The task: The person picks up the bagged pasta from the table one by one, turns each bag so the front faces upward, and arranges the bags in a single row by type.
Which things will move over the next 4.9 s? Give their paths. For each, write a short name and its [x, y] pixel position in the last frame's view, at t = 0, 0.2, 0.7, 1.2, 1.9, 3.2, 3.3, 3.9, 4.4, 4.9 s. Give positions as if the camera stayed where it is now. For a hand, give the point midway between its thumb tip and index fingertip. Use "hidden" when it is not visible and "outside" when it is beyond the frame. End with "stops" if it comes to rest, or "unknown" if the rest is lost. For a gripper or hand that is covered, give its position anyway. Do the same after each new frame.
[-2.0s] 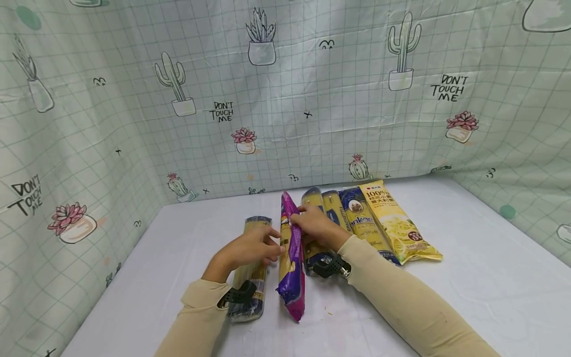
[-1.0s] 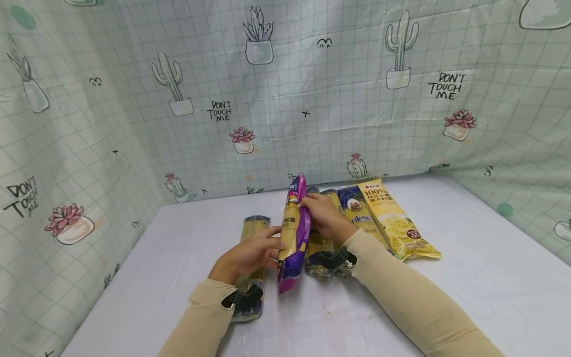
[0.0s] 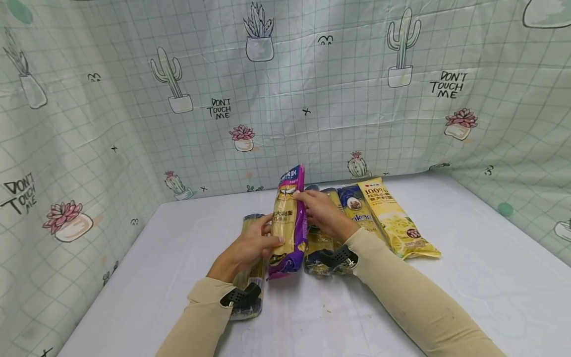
right hand: [298, 193] [296, 195] [295, 201] [300, 194] [296, 195] [291, 206] [291, 206] [302, 209] [296, 202] [300, 203]

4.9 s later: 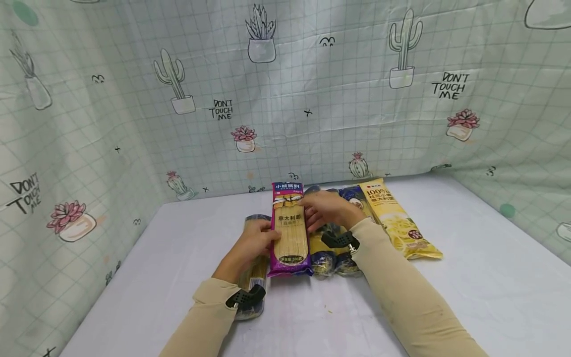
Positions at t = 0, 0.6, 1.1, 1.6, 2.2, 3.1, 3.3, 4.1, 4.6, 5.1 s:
purple spaghetti bag: [289, 227] [288, 228] [289, 228] [289, 233] [289, 236] stops
left hand: [284, 229] [283, 226] [284, 229] [284, 234] [279, 228] [247, 236] [244, 238] [242, 251] [243, 250] [250, 251]
right hand: [301, 204] [301, 209] [302, 210] [300, 218] [300, 218] [288, 216] [285, 219] [266, 236] stops

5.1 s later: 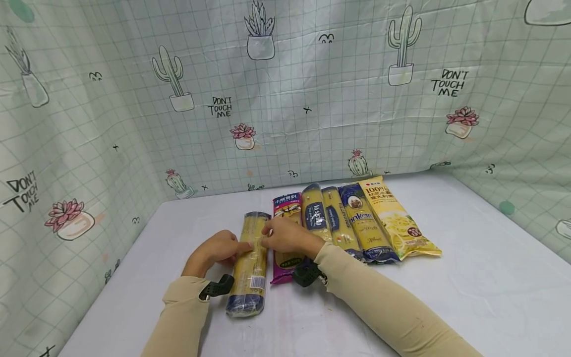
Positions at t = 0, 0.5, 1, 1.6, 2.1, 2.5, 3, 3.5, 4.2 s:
clear spaghetti bag with blue ends: [251, 261] [253, 259] [257, 256] [262, 245] [263, 242] [266, 240] [267, 237] [271, 233] [275, 226]
left hand: [249, 249] [253, 247] [257, 241] [260, 231] [266, 223] [268, 222] [262, 225] [263, 233] [270, 230]
right hand: [264, 237] [265, 235] [265, 237] [261, 228] [267, 220] [270, 219] [276, 217] [280, 215] [282, 210]

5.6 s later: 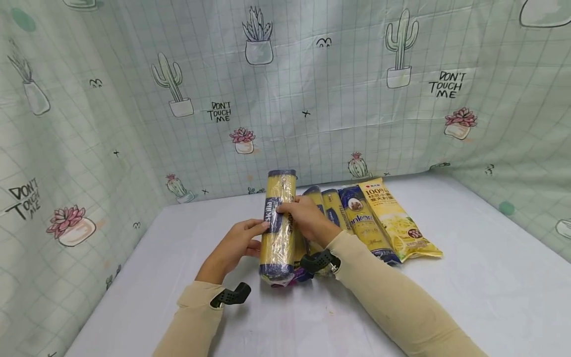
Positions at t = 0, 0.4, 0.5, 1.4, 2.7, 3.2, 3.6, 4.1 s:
clear spaghetti bag with blue ends: [278, 225] [276, 228] [275, 228] [271, 226] [264, 231] [263, 235] [263, 239] [263, 244]
left hand: [272, 221] [275, 228] [274, 229] [268, 225] [260, 228] [260, 231] [259, 237] [259, 242]
right hand: [280, 206] [277, 207] [278, 208] [275, 206] [275, 209] [277, 215] [277, 216] [273, 220]

